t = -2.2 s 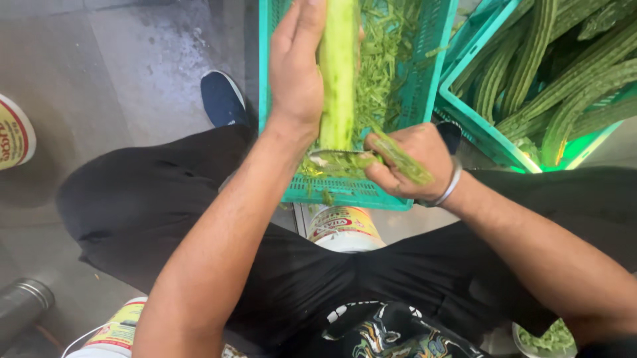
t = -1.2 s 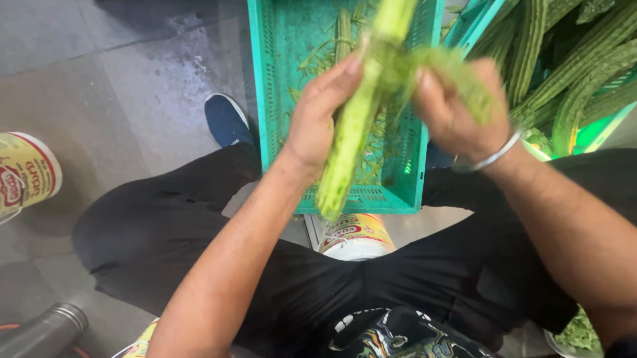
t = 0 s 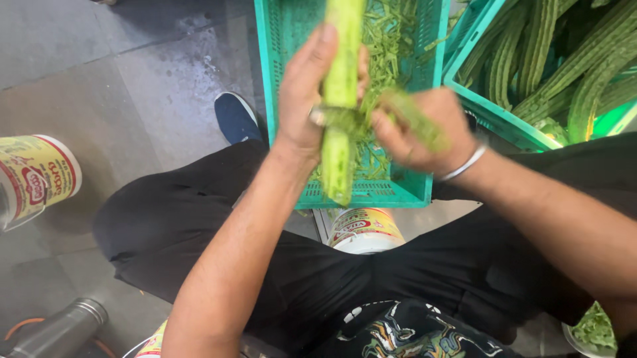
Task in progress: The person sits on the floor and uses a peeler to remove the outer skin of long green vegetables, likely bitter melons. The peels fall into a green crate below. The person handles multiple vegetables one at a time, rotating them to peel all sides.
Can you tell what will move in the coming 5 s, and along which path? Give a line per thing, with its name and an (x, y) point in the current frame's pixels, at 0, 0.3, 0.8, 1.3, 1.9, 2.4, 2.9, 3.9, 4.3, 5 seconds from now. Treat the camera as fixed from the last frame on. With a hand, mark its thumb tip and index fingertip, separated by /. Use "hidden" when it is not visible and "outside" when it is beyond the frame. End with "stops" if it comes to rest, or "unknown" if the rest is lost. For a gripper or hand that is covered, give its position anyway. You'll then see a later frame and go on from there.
long peeled ridge gourd: (341, 80) (322, 67) (329, 72) (349, 85) (335, 65) (305, 71) (328, 71) outside hidden hidden
green-handled peeler: (376, 119) (386, 163) (374, 134) (413, 78) (362, 179) (382, 178) (391, 167) (372, 153) (380, 114) (360, 84)
left hand: (317, 32)/(350, 35) (292, 18)/(329, 25) (294, 23)/(326, 28) (326, 56)/(359, 47) (311, 43)/(347, 44) (280, 43)/(316, 12) (307, 64)/(350, 22) unknown
right hand: (369, 130)/(384, 131) (370, 161)/(382, 158) (367, 153)/(381, 148) (411, 95)/(417, 107) (363, 167)/(381, 157) (387, 182)/(407, 173) (408, 176)/(410, 171) (376, 167)/(384, 155) (380, 132)/(381, 117) (360, 97)/(361, 79)

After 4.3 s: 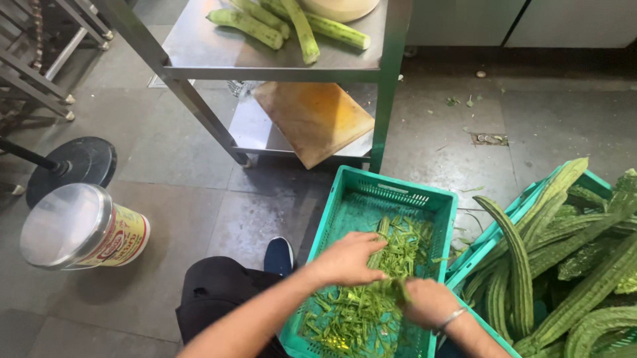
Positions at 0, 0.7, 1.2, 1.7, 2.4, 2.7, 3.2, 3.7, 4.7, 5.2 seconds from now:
green-handled peeler: (402, 291) (392, 264) (391, 264) (389, 323) (386, 321) (391, 301) (392, 275) (393, 272) (405, 268) (442, 240)
left hand: (376, 273)/(376, 237) (382, 256)/(373, 237) (370, 243)/(366, 244) (362, 303)/(365, 290) (347, 330)/(354, 311) (357, 315)/(355, 292) (378, 263)/(373, 256) (382, 264)/(382, 261) (394, 264)/(389, 268) (355, 318)/(345, 302)
right hand: (400, 305)/(402, 295) (391, 272)/(394, 261) (390, 273)/(392, 265) (388, 330)/(395, 329) (387, 328)/(391, 320) (397, 309)/(399, 298) (392, 286)/(399, 274) (393, 283)/(398, 273) (415, 264)/(405, 273) (448, 249)/(441, 247)

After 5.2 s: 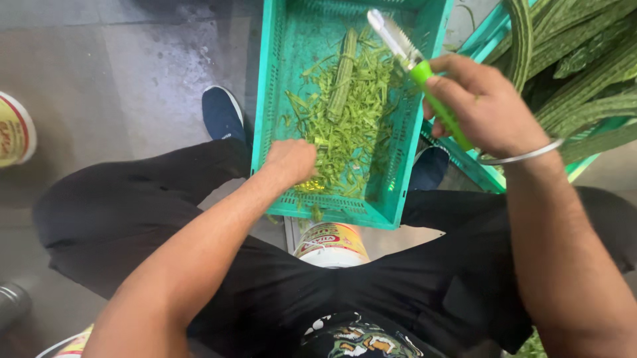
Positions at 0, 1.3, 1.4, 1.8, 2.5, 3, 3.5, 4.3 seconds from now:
green-handled peeler: (421, 73) (465, 22) (454, 24) (449, 23) (468, 89) (469, 69) (379, 148) (368, 136)
short ridge gourd: (342, 77) (337, 32) (352, 20) (388, 94) (362, 143) (372, 155) (345, 152) (324, 149)
left hand: (315, 179)/(301, 164) (347, 58)/(335, 11) (356, 58)/outside (353, 138)/(348, 43) (376, 139)/(382, 93) (351, 132)/(381, 126) (320, 122)/(352, 143) (301, 114)/(333, 139)
right hand: (430, 85)/(419, 83) (460, 41)/(473, 14) (434, 42)/(460, 8) (386, 64)/(414, 18) (480, 61)/(440, 63) (475, 67)/(448, 109) (394, 130)/(391, 140) (379, 125)/(378, 145)

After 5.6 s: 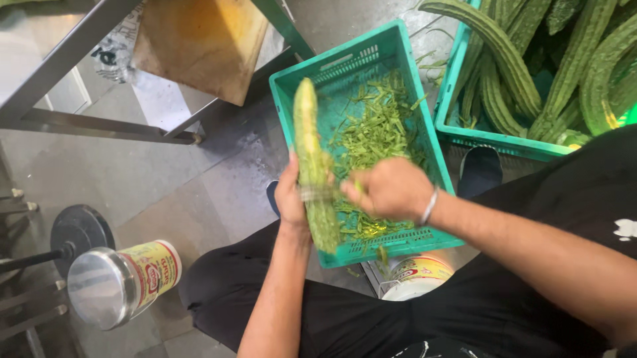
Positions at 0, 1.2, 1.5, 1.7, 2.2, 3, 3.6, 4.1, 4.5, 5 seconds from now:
green-handled peeler: (348, 189) (352, 192) (372, 161) (373, 162) (364, 175) (360, 184) (399, 90) (396, 119) (393, 120) (391, 124)
short ridge gourd: (314, 167) (313, 168) (305, 175) (319, 177) (329, 182) (324, 162) (352, 155) (359, 159) (362, 161) (364, 163)
left hand: (291, 155)/(321, 156) (282, 154)/(315, 158) (270, 158)/(296, 152) (289, 155)/(307, 148) (304, 153)/(321, 159) (318, 153)/(318, 144) (330, 161)/(356, 157) (356, 174)/(361, 152) (363, 176)/(361, 151) (369, 178)/(357, 152)
right hand: (345, 191)/(366, 192) (352, 196)/(371, 199) (370, 145)/(368, 182) (371, 144)/(365, 176) (351, 179)/(367, 197) (343, 205)/(362, 208) (396, 92)/(400, 114) (370, 140)/(372, 127) (370, 145)/(370, 129) (377, 146)/(364, 132)

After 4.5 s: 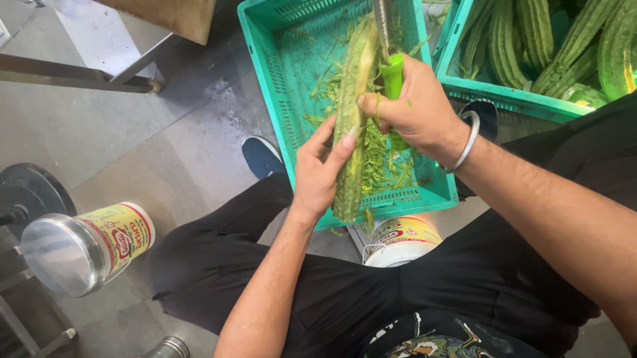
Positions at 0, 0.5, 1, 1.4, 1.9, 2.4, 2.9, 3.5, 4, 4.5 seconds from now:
green-handled peeler: (391, 68) (387, 73) (390, 72) (393, 72) (393, 73) (407, 39) (390, 63) (370, 88) (346, 141) (352, 142)
short ridge gourd: (352, 119) (355, 122) (348, 121) (354, 120) (360, 124) (338, 117) (336, 122) (329, 127) (319, 124) (319, 126)
left hand: (353, 138)/(350, 108) (360, 140)/(346, 109) (344, 134)/(350, 108) (358, 139)/(348, 109) (367, 142)/(350, 106) (316, 119)/(345, 121) (310, 118)/(340, 131) (308, 117)/(338, 126) (299, 115)/(330, 122) (293, 115)/(326, 125)
right hand: (362, 100)/(362, 80) (370, 102)/(355, 84) (368, 95)/(363, 90) (368, 91)/(370, 95) (375, 91)/(370, 97) (405, 44)/(396, 61) (369, 79)/(383, 91) (362, 91)/(375, 99) (347, 128)/(361, 132) (348, 152)/(368, 153)

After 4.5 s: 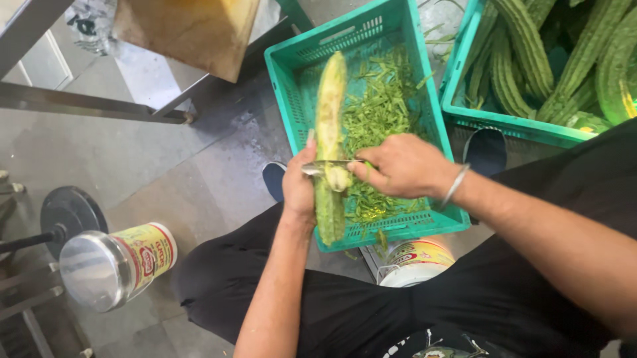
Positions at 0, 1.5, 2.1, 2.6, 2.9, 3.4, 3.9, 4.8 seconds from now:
green-handled peeler: (358, 164) (351, 169) (371, 138) (383, 120) (382, 124) (390, 115) (386, 118) (373, 142)
short ridge gourd: (328, 149) (322, 150) (331, 147) (352, 177) (357, 177) (356, 183) (358, 193) (326, 172)
left hand: (306, 140)/(335, 149) (300, 141)/(326, 141) (312, 139)/(334, 132) (371, 183)/(352, 156) (371, 178)/(353, 171) (377, 188)/(364, 171) (383, 198)/(367, 183) (333, 151)/(322, 145)
right hand: (355, 172)/(374, 174) (348, 170)/(367, 171) (359, 152)/(371, 145) (360, 143)/(375, 120) (358, 144)/(372, 137) (363, 132)/(369, 139) (362, 133)/(365, 141) (352, 169)/(348, 157)

